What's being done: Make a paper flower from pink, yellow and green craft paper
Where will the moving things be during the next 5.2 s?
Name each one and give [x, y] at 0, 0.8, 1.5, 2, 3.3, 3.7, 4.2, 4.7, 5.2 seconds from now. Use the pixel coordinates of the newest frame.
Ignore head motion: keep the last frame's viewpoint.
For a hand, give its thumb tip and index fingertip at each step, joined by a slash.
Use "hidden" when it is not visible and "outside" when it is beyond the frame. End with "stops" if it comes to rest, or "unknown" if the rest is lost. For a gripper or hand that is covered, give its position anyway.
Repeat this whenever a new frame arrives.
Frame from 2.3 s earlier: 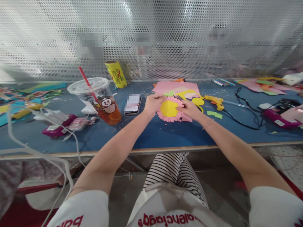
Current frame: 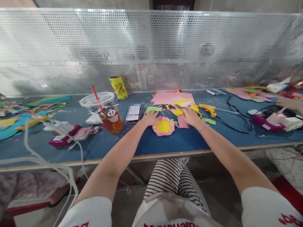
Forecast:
full pink paper sheet: [173, 98] [173, 98] [173, 98] [172, 95] [186, 62] [178, 86] [170, 98] stops
right hand: [185, 116]/[182, 111] [163, 107]/[161, 102] [162, 101]/[158, 98] [166, 94]/[166, 94] [203, 49]/[198, 47] [176, 94]/[173, 94] [209, 112]/[214, 113] [209, 104]/[211, 98] [166, 106]/[166, 106]

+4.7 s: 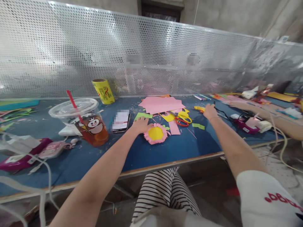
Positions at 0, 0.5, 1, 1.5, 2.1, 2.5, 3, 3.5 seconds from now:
full pink paper sheet: [161, 104] [161, 104] [161, 105] [161, 104] [158, 110] [154, 109] [159, 110] [155, 107]
red and yellow scissors: [182, 119] [182, 119] [182, 119] [182, 119] [182, 119] [182, 119] [183, 117] [187, 111]
left hand: [153, 124]/[149, 120] [153, 124]/[148, 119] [153, 124]/[148, 120] [149, 112]/[148, 113] [147, 119]/[147, 114] [143, 117]/[143, 112] [150, 120]/[149, 115] [144, 119]/[144, 111]
right hand: [199, 110]/[200, 104] [157, 112]/[157, 112] [162, 107]/[162, 108] [168, 113]/[170, 115] [169, 116]/[169, 114] [179, 121]/[181, 120] [177, 118]/[180, 119] [183, 111]/[184, 111]

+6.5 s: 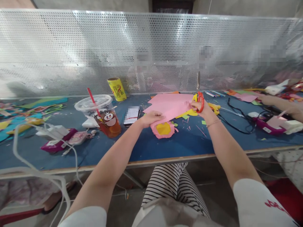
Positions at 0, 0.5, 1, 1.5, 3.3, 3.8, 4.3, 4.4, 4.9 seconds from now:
red and yellow scissors: [198, 98] [191, 104] [193, 105] [179, 111] [180, 114] stops
left hand: [167, 118]/[163, 121] [163, 123]/[163, 124] [161, 113]/[161, 109] [163, 116]/[164, 105] [159, 111]/[160, 103] [161, 112]/[157, 105] [162, 114]/[159, 107] [162, 114]/[159, 107] [163, 116]/[158, 109]
right hand: [190, 103]/[196, 102] [183, 107]/[184, 108] [185, 104]/[188, 104] [173, 115]/[177, 112] [175, 117]/[179, 117] [174, 118]/[180, 118] unknown

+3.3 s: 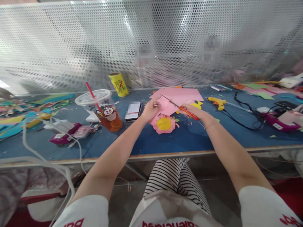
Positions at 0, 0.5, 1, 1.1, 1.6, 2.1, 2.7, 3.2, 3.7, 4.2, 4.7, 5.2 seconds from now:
notched pink paper piece: [165, 107] [165, 107] [165, 108] [165, 108] [164, 109] [165, 109] [164, 103] [161, 101] [154, 100] [155, 100] [155, 100] [157, 102]
red and yellow scissors: [181, 109] [182, 109] [182, 110] [182, 110] [182, 110] [182, 109] [177, 104] [178, 106] [174, 111] stops
left hand: [159, 106]/[161, 97] [161, 106]/[157, 100] [162, 109]/[159, 101] [162, 109]/[159, 101] [163, 111]/[158, 104] [164, 112]/[161, 105] [160, 101]/[155, 101] [162, 102]/[158, 105] [153, 96]/[151, 100] [154, 97]/[153, 100] [155, 97]/[153, 100] [159, 100]/[156, 103]

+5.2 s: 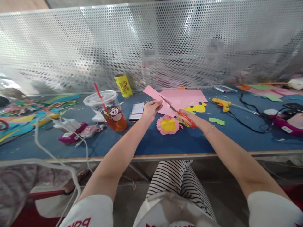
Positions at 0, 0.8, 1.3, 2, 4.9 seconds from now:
left hand: [163, 101]/[160, 104] [163, 102]/[161, 103] [164, 102]/[162, 103] [162, 99]/[160, 102] [168, 104]/[165, 107]

